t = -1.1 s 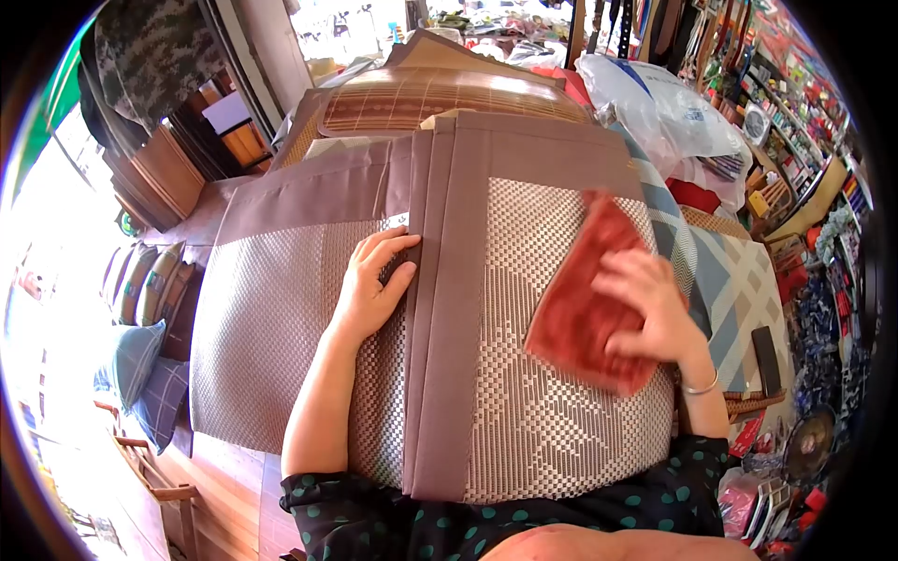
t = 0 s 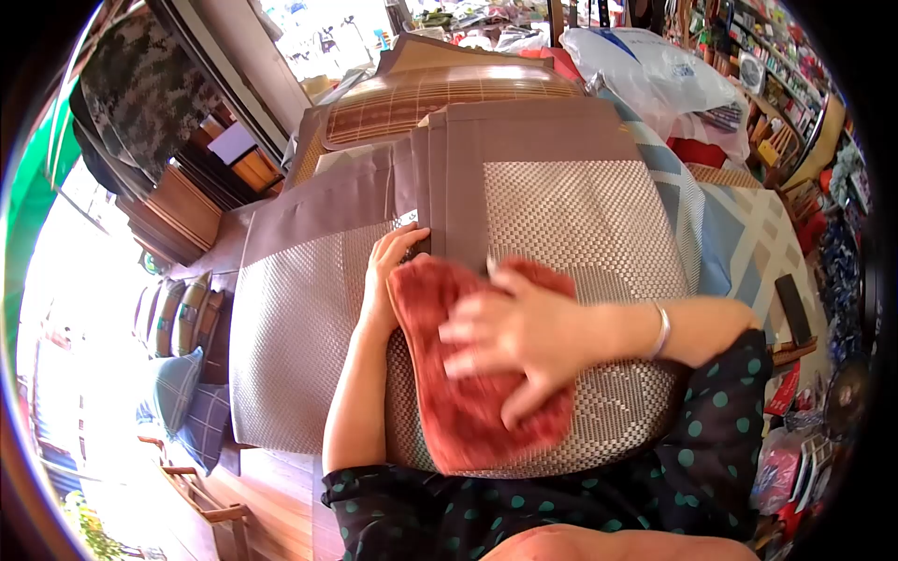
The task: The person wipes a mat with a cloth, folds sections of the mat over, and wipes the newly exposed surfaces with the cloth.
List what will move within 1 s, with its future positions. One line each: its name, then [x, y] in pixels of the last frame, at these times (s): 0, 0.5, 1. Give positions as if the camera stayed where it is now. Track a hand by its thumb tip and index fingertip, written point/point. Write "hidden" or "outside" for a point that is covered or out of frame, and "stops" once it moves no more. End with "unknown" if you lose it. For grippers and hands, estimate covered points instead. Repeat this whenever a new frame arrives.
red cloth: [481, 362] [619, 199] [501, 290]
right hand: [507, 411]/[453, 357] [621, 229]/[622, 181] [531, 314]/[497, 271]

